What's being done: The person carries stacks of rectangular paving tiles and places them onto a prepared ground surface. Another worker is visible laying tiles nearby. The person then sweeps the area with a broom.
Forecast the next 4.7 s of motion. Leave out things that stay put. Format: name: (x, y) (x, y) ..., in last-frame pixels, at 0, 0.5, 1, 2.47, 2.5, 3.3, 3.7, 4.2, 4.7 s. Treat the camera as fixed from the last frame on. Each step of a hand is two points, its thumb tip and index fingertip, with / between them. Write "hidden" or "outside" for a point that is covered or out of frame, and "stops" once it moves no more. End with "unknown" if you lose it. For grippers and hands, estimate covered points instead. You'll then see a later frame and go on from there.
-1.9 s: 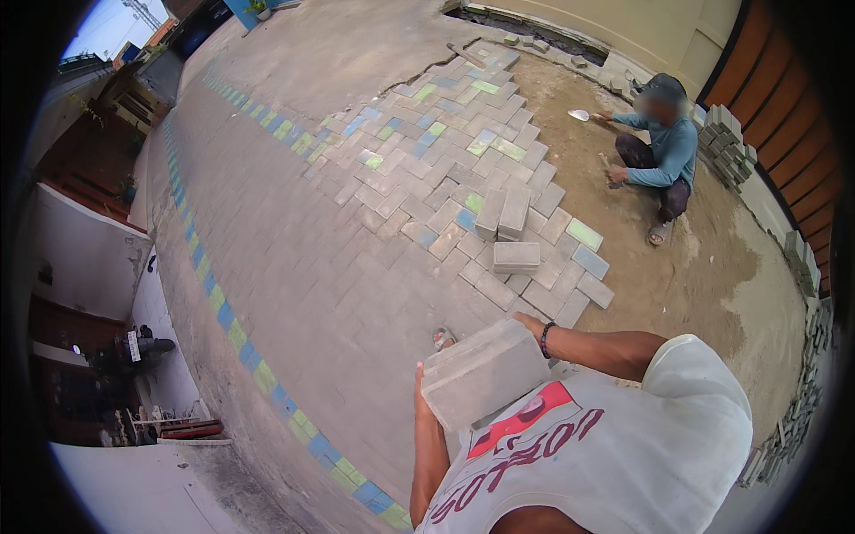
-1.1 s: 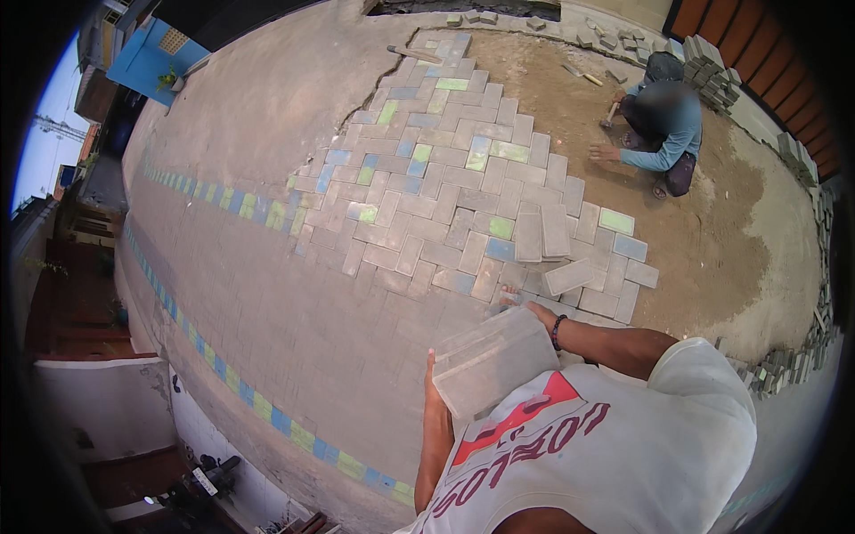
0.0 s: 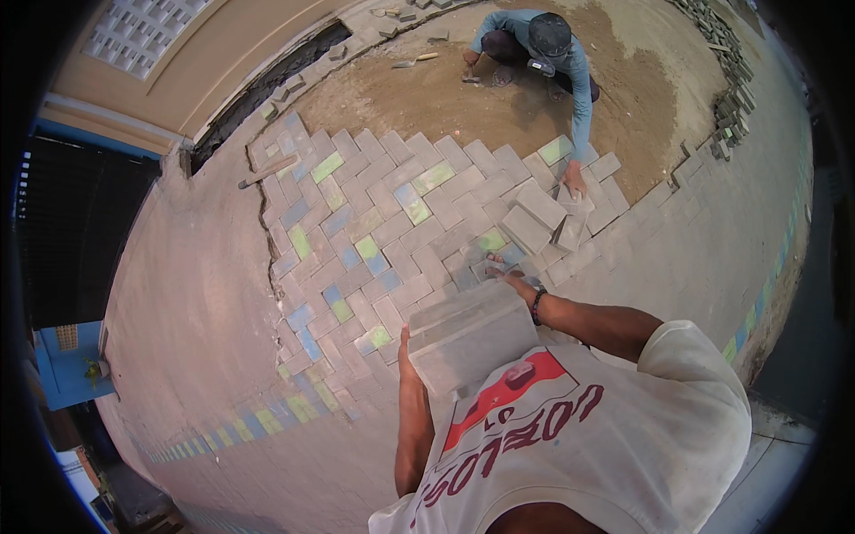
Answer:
stack of gray paving tiles: (472, 336) (478, 297) (485, 250) (477, 206) (478, 205) (471, 194) stops
left hand: (403, 325)/(427, 319) (414, 271)/(438, 273) (430, 214)/(452, 224) (445, 187)/(463, 198) (448, 187)/(465, 198) (385, 326)/(385, 323) (398, 357)/(409, 363) (379, 366)/(375, 365) (256, 335)/(265, 334)
right hand: (500, 273)/(485, 281) (509, 250)/(495, 252) (530, 219)/(512, 217) (508, 200)/(500, 210) (510, 199)/(502, 210) (513, 226)/(517, 233) (502, 232)/(507, 236) (432, 208)/(440, 212) (334, 190)/(343, 191)

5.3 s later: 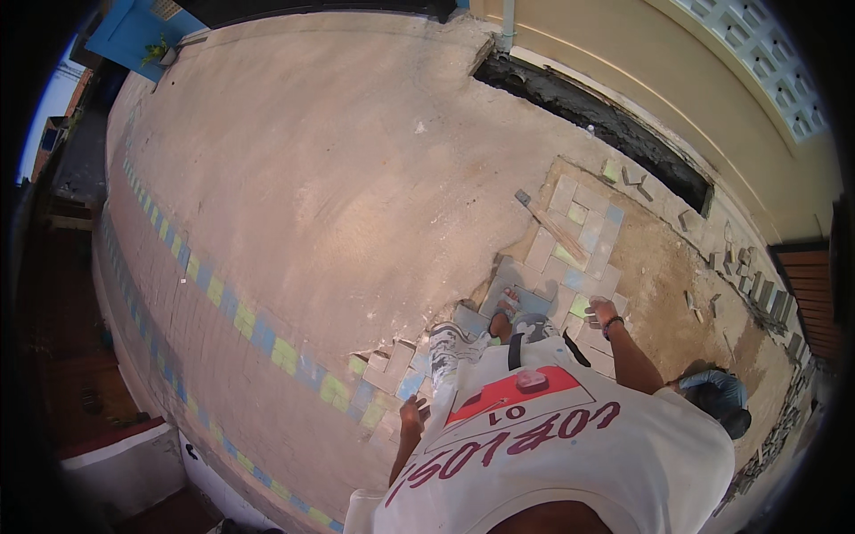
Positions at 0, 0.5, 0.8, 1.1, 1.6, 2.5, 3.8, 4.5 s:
stick hand broom: (549, 224) (549, 224) (549, 224) (549, 224) (549, 224) (550, 230) (460, 112) (480, 135)
left hand: (415, 396)/(418, 395) (362, 313)/(366, 317) (284, 206)/(285, 211) (350, 125)/(353, 130) (362, 150)/(361, 155) (389, 110)/(377, 105) stops
right hand: (593, 300)/(590, 300) (547, 303)/(544, 304) (470, 348)/(471, 350) (467, 331)/(466, 333) (444, 252)/(442, 254) (542, 223)/(546, 240) (442, 134)/(454, 135) (461, 147)/(466, 154)

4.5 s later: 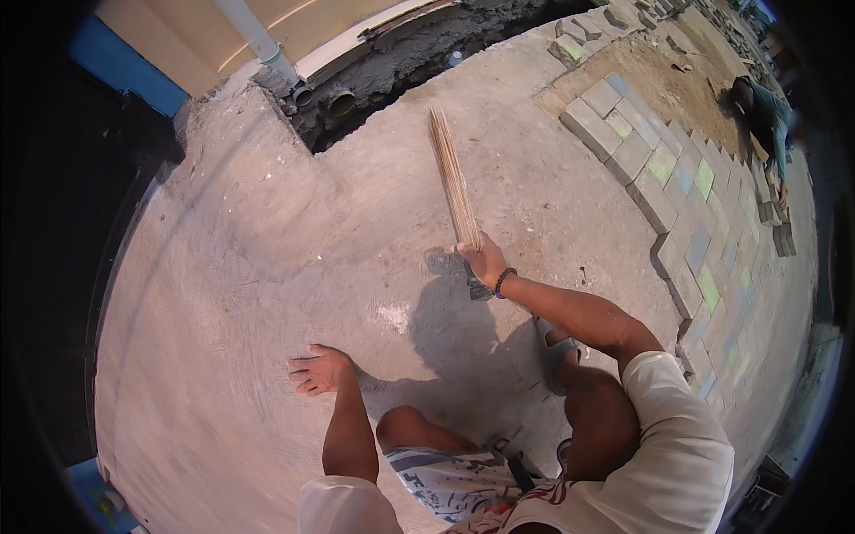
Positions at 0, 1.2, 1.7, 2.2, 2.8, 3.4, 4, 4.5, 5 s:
stick hand broom: (458, 200) (468, 155) (535, 191) (529, 188) (552, 217) (592, 225) (590, 207) (580, 209) (569, 258)
right hand: (463, 250)/(473, 247) (462, 198)/(466, 200) (513, 226)/(512, 228) (515, 220)/(514, 227) (540, 264)/(542, 262) (585, 268)/(585, 266) (585, 244)/(587, 244) (583, 253)/(587, 245) (593, 305)/(595, 291)

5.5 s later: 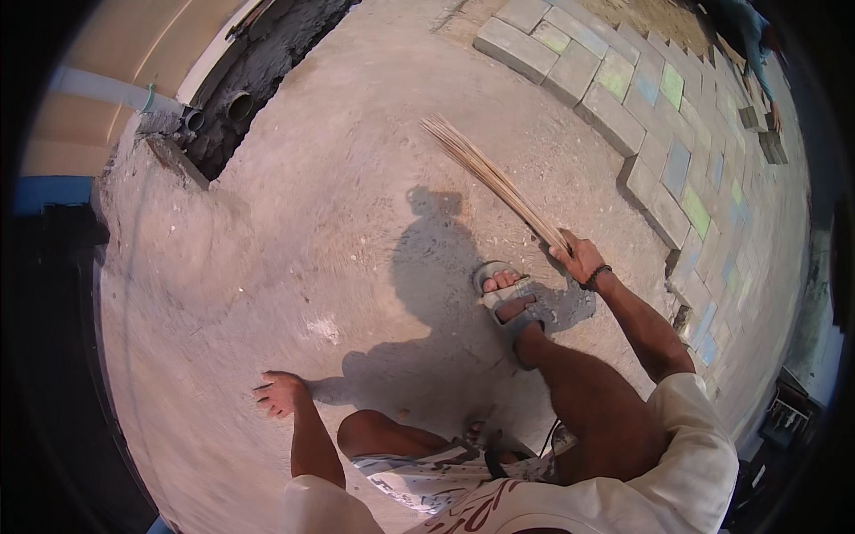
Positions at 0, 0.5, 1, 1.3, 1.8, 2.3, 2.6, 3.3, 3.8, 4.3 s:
stick hand broom: (510, 198) (564, 171) (622, 164) (643, 206) (619, 152) (627, 199) (610, 206) (459, 235) (366, 299) (315, 340)
right hand: (554, 250)/(559, 232) (593, 229)/(597, 217) (632, 226)/(636, 225) (643, 245)/(644, 257) (631, 193)/(636, 199) (641, 256)/(646, 254) (623, 271)/(626, 280) (529, 304)/(526, 283) (433, 335)/(436, 318) (387, 360)/(392, 337)

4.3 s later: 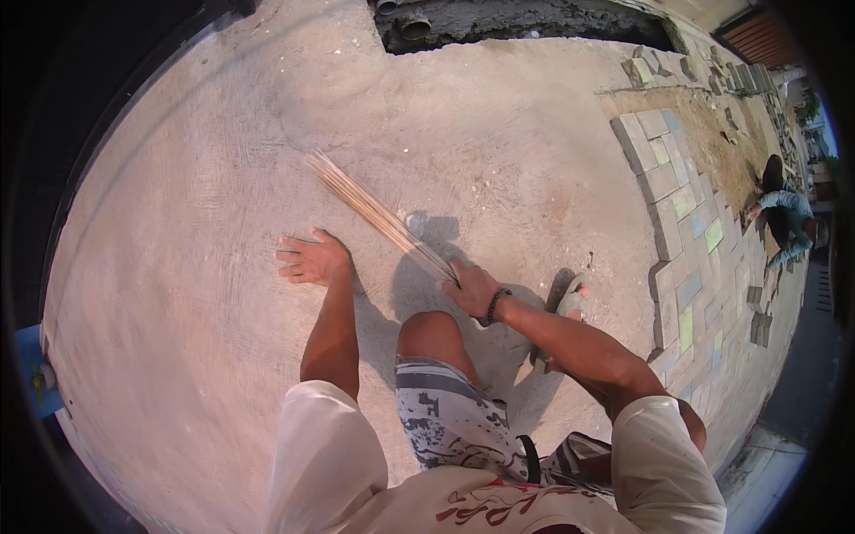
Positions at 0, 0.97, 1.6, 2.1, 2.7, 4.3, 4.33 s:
stick hand broom: (394, 231) (576, 247) (611, 270) (628, 267) (604, 222) (645, 274) (639, 276)
left hand: (314, 230)/(282, 241) (291, 228)/(267, 237) (294, 224)/(271, 236) (307, 230)/(279, 231) (307, 232)/(280, 234) (297, 230)/(270, 233) (297, 231)/(270, 234)
right hand: (453, 285)/(464, 271) (574, 291)/(576, 290) (602, 312)/(605, 313) (626, 306)/(630, 307) (609, 259)/(613, 258) (643, 322)/(648, 320) (639, 325)/(644, 323)

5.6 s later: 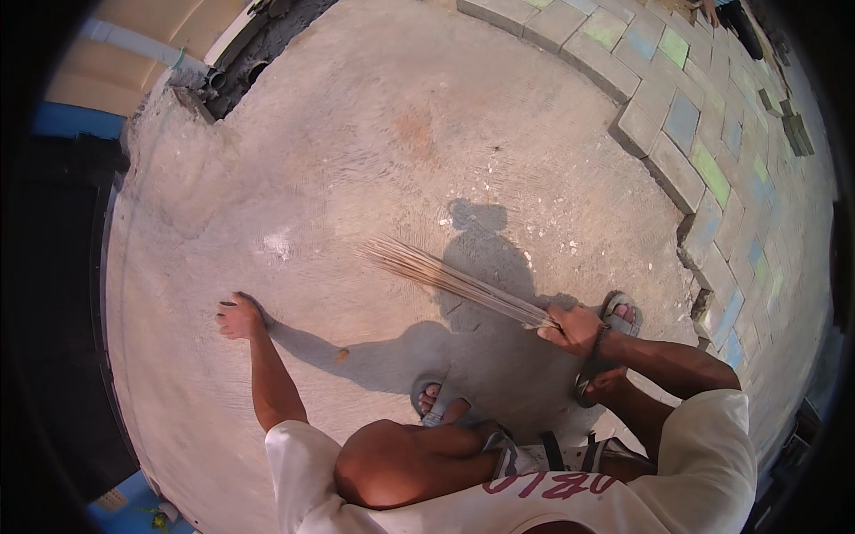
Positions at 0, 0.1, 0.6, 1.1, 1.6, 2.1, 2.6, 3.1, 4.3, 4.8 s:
stick hand broom: (478, 291) (528, 260) (452, 236) (437, 230) (398, 374) (561, 228) (543, 324) (615, 232) (660, 227) (590, 264)
left hand: (234, 294)/(220, 306) (235, 294)/(221, 306) (238, 295)/(221, 305) (244, 297)/(225, 304) (262, 388)/(246, 385) (274, 349)/(261, 337) (366, 204)/(363, 170) (409, 195)/(408, 168) (431, 371)/(413, 361) (427, 359)/(421, 355)
right hand: (552, 324)/(558, 305) (576, 312)/(583, 296) (515, 285)/(524, 272) (498, 281)/(509, 271) (479, 382)/(476, 357) (611, 297)/(618, 281) (611, 332)/(605, 309) (657, 290)/(659, 273) (687, 275)/(692, 266) (644, 318)/(645, 299)

